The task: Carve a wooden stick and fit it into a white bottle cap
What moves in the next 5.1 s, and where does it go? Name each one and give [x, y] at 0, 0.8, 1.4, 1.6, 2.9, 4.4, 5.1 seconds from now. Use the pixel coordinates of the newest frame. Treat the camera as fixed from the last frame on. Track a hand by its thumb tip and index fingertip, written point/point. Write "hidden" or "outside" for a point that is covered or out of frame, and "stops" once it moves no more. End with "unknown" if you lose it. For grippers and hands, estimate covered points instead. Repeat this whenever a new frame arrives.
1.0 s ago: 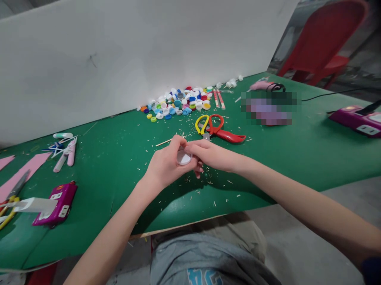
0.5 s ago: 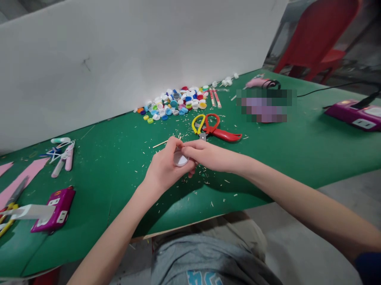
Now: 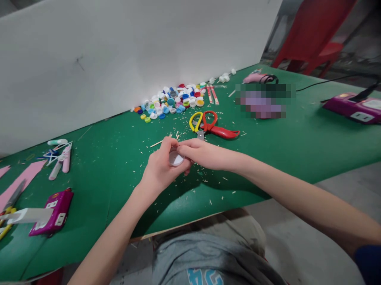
white bottle cap: [176, 158] [169, 159] [180, 146] [179, 150] [176, 164] [169, 168] [169, 170]
left hand: [183, 158]/[177, 151] [176, 164]/[165, 158] [181, 167]/[182, 170] [181, 166]/[182, 169] [164, 166]/[174, 167] [159, 155]/[164, 171] [159, 159]/[163, 174]
right hand: [176, 154]/[176, 161] [166, 154]/[167, 164] [175, 145]/[186, 154] [176, 151]/[188, 158] [171, 160]/[186, 164] [159, 160]/[169, 176] [159, 165]/[174, 174]

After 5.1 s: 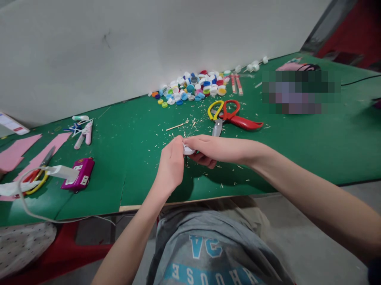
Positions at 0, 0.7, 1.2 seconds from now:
white bottle cap: [188, 150] [181, 145] [184, 147]
right hand: [179, 142]/[192, 153] [176, 138]/[182, 150] [177, 137]/[182, 152]

